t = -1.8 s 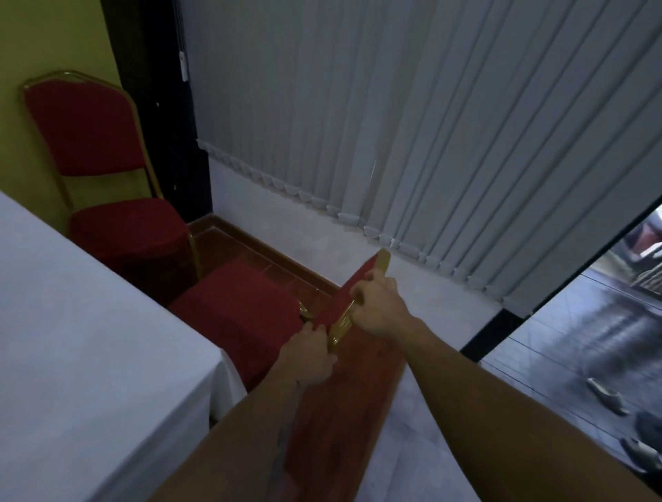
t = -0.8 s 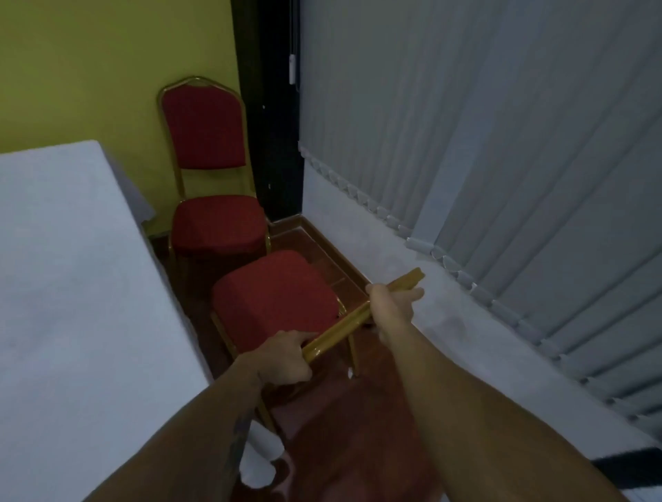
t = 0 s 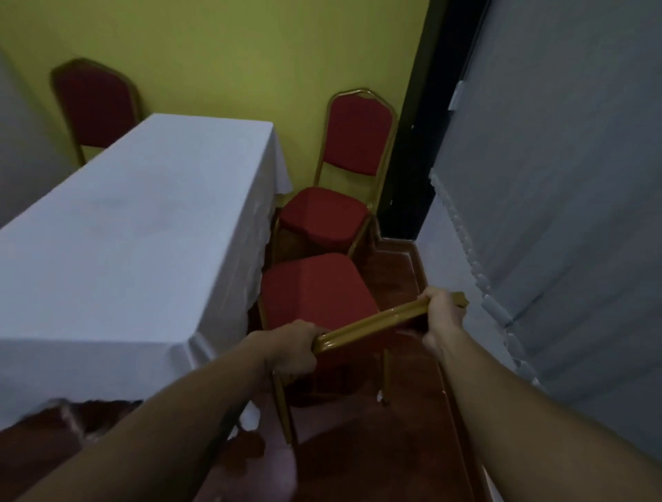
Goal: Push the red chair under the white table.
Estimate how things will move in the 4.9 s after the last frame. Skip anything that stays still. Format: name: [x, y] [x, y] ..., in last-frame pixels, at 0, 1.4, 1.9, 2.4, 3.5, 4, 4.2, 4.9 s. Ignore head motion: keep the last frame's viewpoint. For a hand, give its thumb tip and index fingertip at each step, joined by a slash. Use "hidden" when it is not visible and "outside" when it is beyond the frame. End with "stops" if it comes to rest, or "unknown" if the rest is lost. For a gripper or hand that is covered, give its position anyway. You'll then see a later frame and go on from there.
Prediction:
red chair with gold frame: [331, 311] [300, 334] [293, 315] [282, 307] [262, 293] [259, 293] [255, 291] [273, 281]
left hand: [309, 363]/[330, 344] [396, 403]/[390, 381] [386, 356]/[379, 337] [393, 313]/[379, 300] [367, 257]/[352, 247] [352, 258]/[336, 247] [352, 259]/[340, 251] [347, 147]/[344, 146]
right hand: [418, 299]/[420, 298] [441, 291]/[429, 284] [411, 263]/[415, 256] [397, 239]/[390, 228] [360, 198]/[353, 190] [348, 198]/[344, 191] [345, 196]/[344, 192] [363, 140]/[359, 130]

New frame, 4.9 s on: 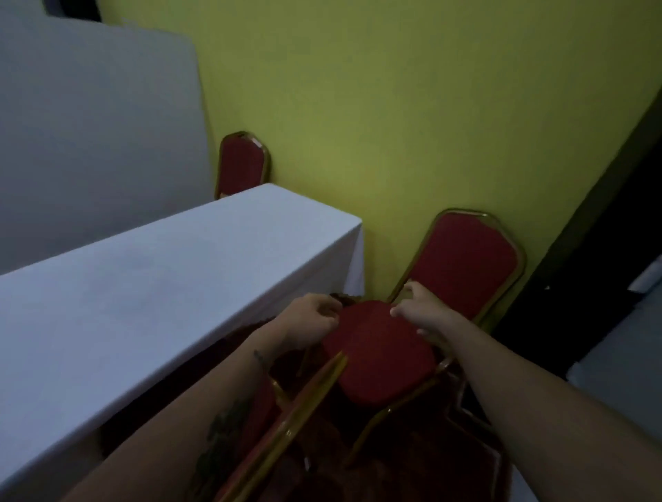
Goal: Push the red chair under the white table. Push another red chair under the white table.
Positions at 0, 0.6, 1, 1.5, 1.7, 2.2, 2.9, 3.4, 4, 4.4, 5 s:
red chair with gold frame: [398, 336] [398, 336] [398, 336] [435, 341] [434, 343] [413, 340] [352, 334] [352, 343] [335, 332] [315, 328] [314, 327]
left hand: [331, 322]/[341, 311] [459, 245]/[460, 246] [489, 215]/[482, 225] [508, 226]/[469, 227] [511, 229]/[470, 227] [499, 239]/[463, 232] [497, 287]/[463, 276] [497, 291]/[457, 273] [454, 307]/[433, 287] [410, 315]/[401, 292] [405, 304]/[398, 284]
right hand: [391, 308]/[403, 285] [520, 256]/[524, 246] [514, 248]/[528, 235] [508, 255]/[519, 250] [508, 256]/[518, 252] [484, 263]/[493, 263] [494, 241]/[491, 237] [469, 240]/[471, 239] [452, 246]/[450, 249] [425, 258]/[436, 255] [418, 253]/[426, 251]

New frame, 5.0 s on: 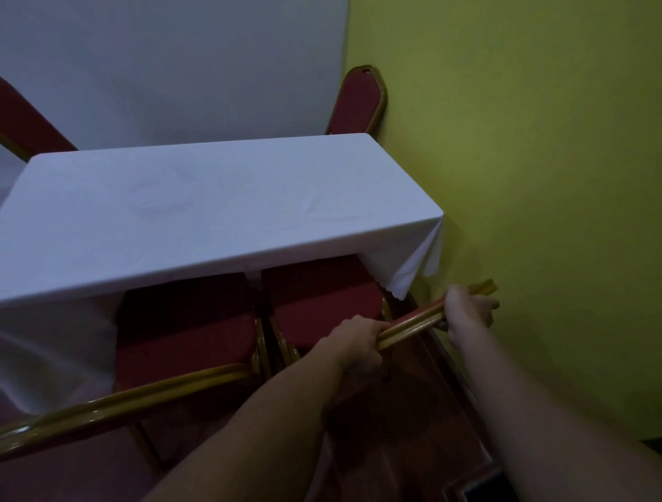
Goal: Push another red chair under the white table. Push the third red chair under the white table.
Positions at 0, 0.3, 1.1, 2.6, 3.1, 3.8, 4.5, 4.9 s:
red chair with gold frame: [341, 308] [347, 297] [346, 301] [251, 195] stops
red chair with gold frame: [29, 129] [29, 129] [29, 129] [29, 129] [29, 129] [29, 129] [52, 118] [68, 118]
left hand: [376, 358]/[393, 325] [366, 334]/[387, 306] [319, 320]/[329, 304] [35, 388]/[67, 355] outside outside outside outside
right hand: [448, 300]/[471, 301] [448, 285]/[476, 289] [407, 258]/[407, 284] [152, 289]/[184, 292] outside outside outside outside

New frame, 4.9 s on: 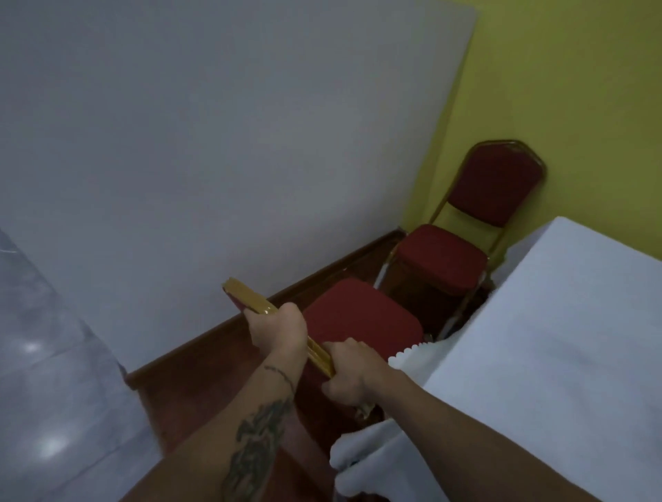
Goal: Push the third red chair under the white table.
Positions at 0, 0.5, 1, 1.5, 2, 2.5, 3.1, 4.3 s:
red chair with gold frame: [346, 323] [356, 298] [344, 270] [344, 267] [332, 271] [343, 294] [362, 289] [398, 280]
left hand: [285, 312]/[258, 304] [292, 270]/[280, 268] [297, 222]/[280, 218] [301, 219]/[289, 216] [296, 209]/[291, 210] [318, 212]/[320, 219] [349, 208]/[346, 212] [403, 207]/[406, 208]
right hand: [325, 383]/[322, 365] [324, 334]/[322, 326] [306, 274]/[312, 271] [310, 280]/[309, 277] [278, 267]/[283, 265] [283, 263]/[293, 265] [312, 250]/[323, 258] [360, 240]/[385, 237]

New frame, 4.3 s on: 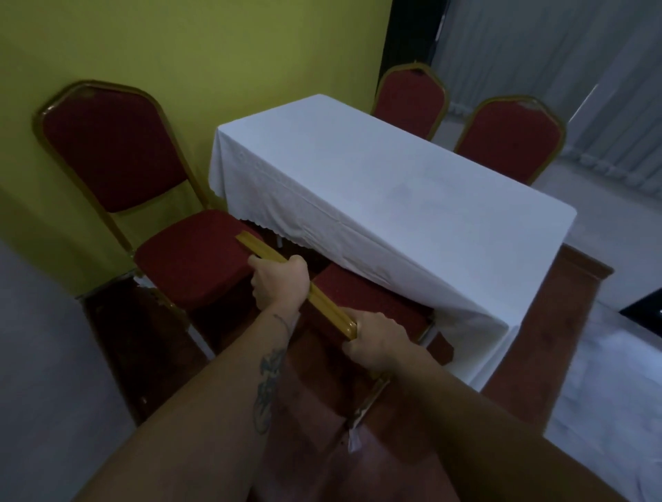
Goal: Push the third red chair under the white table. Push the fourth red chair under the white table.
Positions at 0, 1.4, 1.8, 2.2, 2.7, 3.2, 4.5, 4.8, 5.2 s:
red chair with gold frame: [352, 305] hidden hidden hidden hidden hidden [408, 330] stops
red chair with gold frame: [181, 238] [181, 238] [181, 238] [167, 216] [180, 226] [184, 244] [224, 239] [235, 234] [245, 236]
left hand: [296, 262]/[269, 260] [48, 122]/[55, 122] [48, 103]/[54, 105] [43, 107]/[32, 114] [58, 131]/[55, 135] [60, 151]/[55, 154] [73, 139]/[62, 134] [89, 148]/[87, 150] [125, 160]/[129, 168]
right hand: [343, 343]/[327, 304] [157, 141]/[157, 129] [136, 113]/[140, 107] [90, 90]/[98, 90] [53, 89]/[92, 103] [46, 104]/[78, 110] [47, 193]/[90, 162] [83, 200]/[111, 165] [138, 216]/[148, 182]

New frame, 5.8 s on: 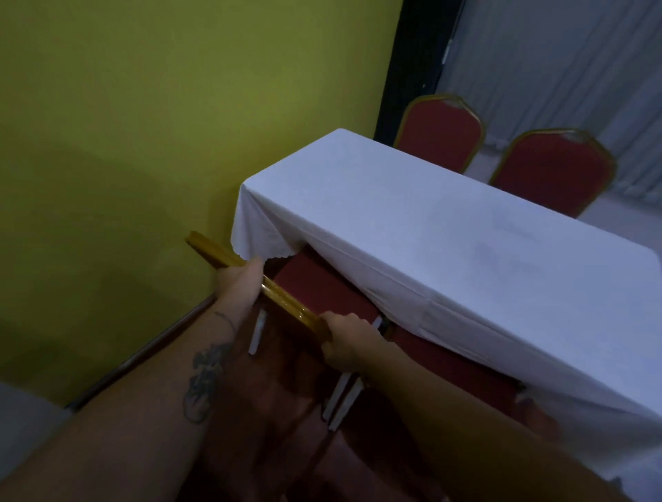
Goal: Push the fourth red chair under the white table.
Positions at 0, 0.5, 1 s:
left hand: [262, 260]/[261, 274] [297, 297]/[282, 288] [292, 294]/[280, 284]
right hand: [323, 347]/[319, 328] [366, 388]/[360, 370] [364, 351]/[374, 339]

